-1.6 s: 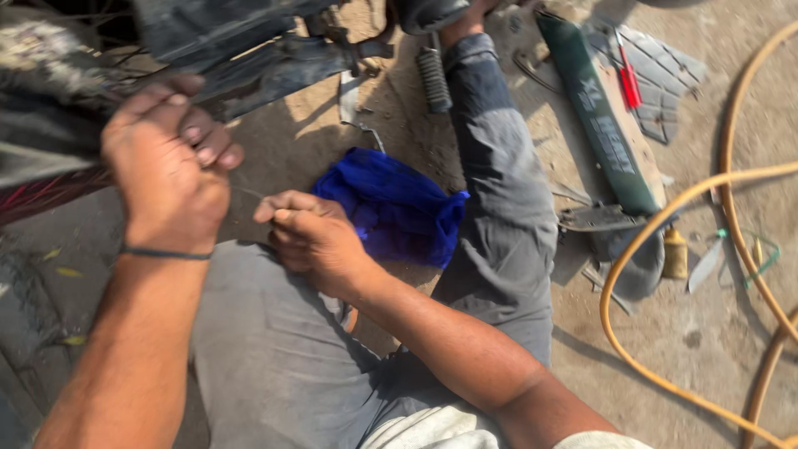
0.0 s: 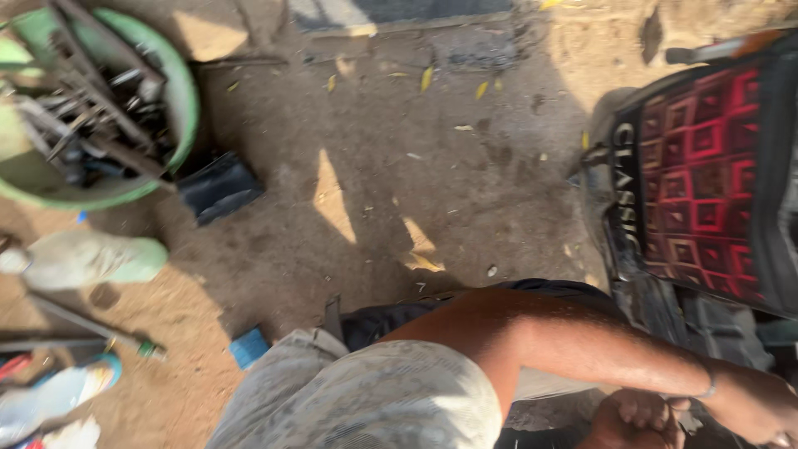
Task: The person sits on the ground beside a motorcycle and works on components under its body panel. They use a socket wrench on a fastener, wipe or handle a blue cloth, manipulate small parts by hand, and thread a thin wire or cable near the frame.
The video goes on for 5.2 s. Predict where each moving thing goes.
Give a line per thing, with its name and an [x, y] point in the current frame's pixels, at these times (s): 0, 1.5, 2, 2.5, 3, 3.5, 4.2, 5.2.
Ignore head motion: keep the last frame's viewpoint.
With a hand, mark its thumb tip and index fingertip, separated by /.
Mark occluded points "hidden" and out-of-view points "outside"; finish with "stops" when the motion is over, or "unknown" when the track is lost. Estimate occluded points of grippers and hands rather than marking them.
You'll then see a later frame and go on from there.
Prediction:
thin metal wire: hidden hidden [706, 403] [702, 380] [678, 375] [676, 380] [692, 408] [676, 435]
left hand: [788, 442]/[795, 448] [767, 348]/[758, 350] [769, 391]/[761, 391] [779, 352]/[767, 363] [759, 344]/[746, 354] [768, 356]/[757, 369] [764, 390]/[748, 391] [679, 410]/[683, 414]
right hand: [684, 400]/[685, 398] [664, 399]/[664, 382] [660, 425]/[663, 409] [643, 412]/[652, 390] [633, 401]/[629, 395] [617, 400]/[615, 389] [645, 436]/[635, 416] outside

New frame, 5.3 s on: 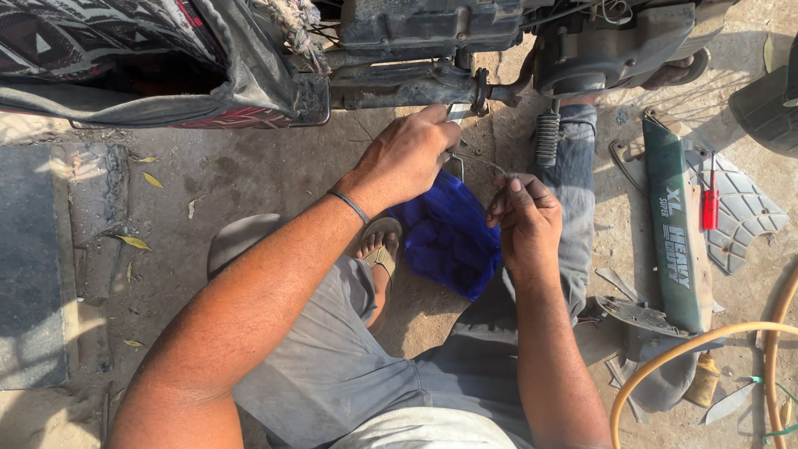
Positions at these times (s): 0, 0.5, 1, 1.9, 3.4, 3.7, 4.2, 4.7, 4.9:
thin metal wire: [471, 158] [480, 163] [482, 169] [489, 163] [489, 158] [485, 157] [469, 159] stops
left hand: [445, 156]/[448, 149] [447, 169]/[448, 164] [468, 175]/[473, 169] [464, 166]/[472, 168] [466, 159]/[468, 154] [462, 156]/[466, 146] [442, 149]/[451, 142] [446, 151]/[458, 145] [443, 143]/[456, 139]
right hand: [516, 181]/[502, 182] [541, 173]/[515, 179] [516, 161]/[495, 180] [523, 162]/[513, 152] [500, 160]/[507, 179] [501, 167]/[500, 167] [488, 176]/[482, 171] [485, 173]/[484, 172] [486, 175]/[482, 179]

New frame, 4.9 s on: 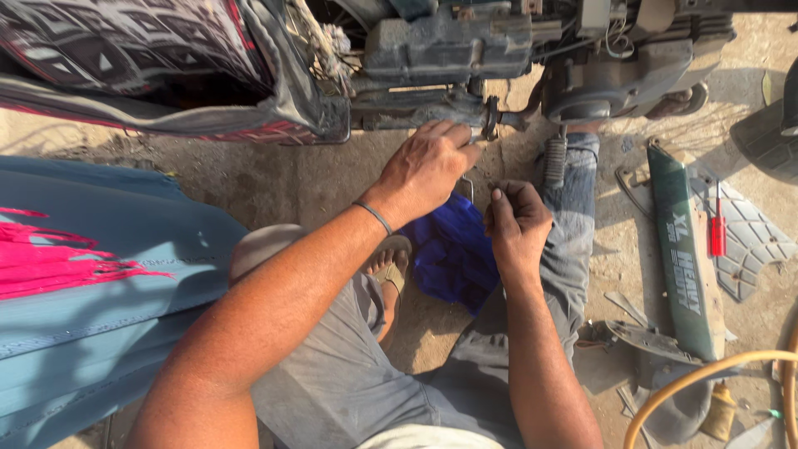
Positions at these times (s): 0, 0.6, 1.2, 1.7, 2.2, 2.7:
left hand: [457, 159]/[470, 156] [466, 166]/[467, 165] [466, 175]/[463, 173] [469, 165]/[474, 158] [460, 163]/[466, 160] [458, 167]/[478, 149]
right hand: [497, 191]/[494, 195] [488, 192]/[487, 193] [481, 195]/[482, 192] [493, 205]/[493, 184] [501, 215]/[494, 187] [506, 196]/[492, 187]

